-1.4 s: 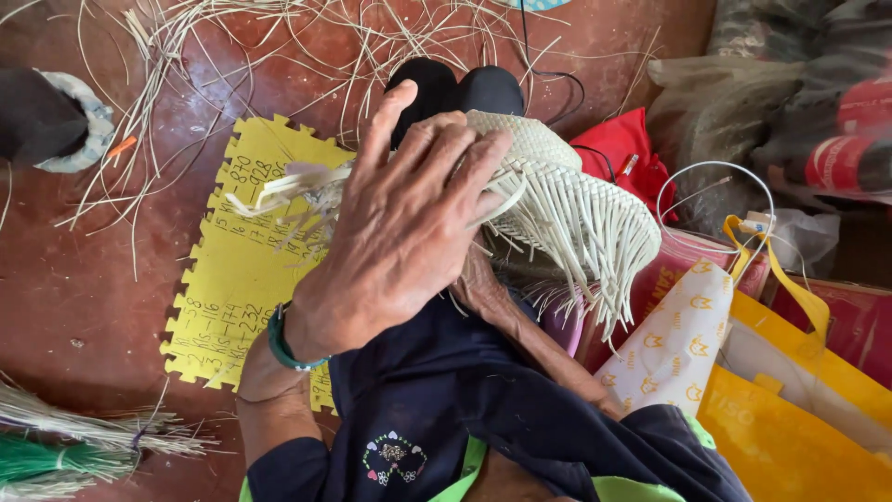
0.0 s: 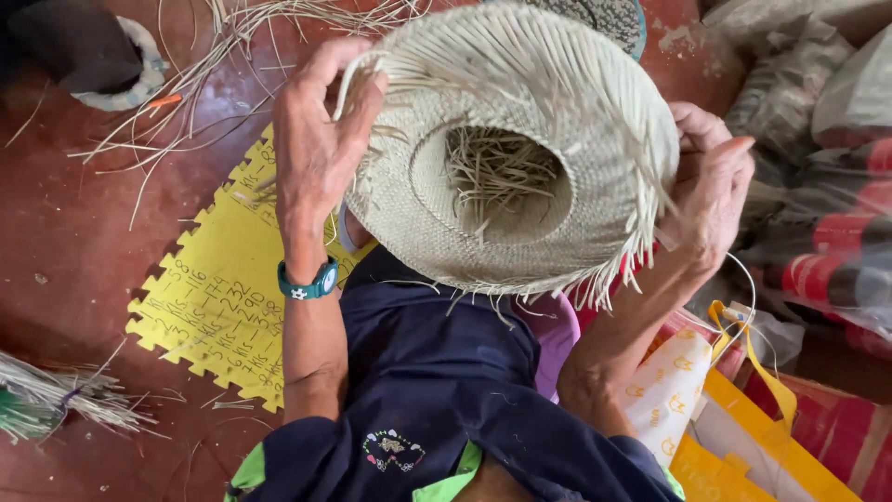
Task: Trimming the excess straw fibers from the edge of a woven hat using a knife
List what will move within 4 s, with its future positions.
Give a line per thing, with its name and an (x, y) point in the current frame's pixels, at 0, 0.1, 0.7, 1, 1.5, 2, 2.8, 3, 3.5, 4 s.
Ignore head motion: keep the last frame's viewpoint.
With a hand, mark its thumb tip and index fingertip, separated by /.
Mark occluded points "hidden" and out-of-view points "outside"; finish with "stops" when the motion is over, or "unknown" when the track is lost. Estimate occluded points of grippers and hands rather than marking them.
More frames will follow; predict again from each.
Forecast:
woven straw hat: (505, 156) (497, 164) (511, 128) (502, 121) (507, 114) (484, 113) (457, 131) (449, 132) (418, 93) (389, 121)
left hand: (385, 78)/(375, 49) (392, 89)/(386, 63) (197, 143)/(168, 98) (342, 185)/(319, 125) (343, 121)/(358, 93) (348, 79)/(330, 55) (303, 89)/(308, 56) (316, 101)/(300, 42) (239, 47)/(237, 51) (179, 82)/(188, 54)
right hand: (730, 138)/(665, 115) (648, 131)/(638, 116) (618, 69)/(639, 48) (614, 56)/(632, 45) (674, 99)/(655, 47) (625, 108)/(618, 105) (591, 113)/(588, 112) (587, 111)/(583, 108) (595, 108)/(586, 104) (524, 98)/(525, 91)

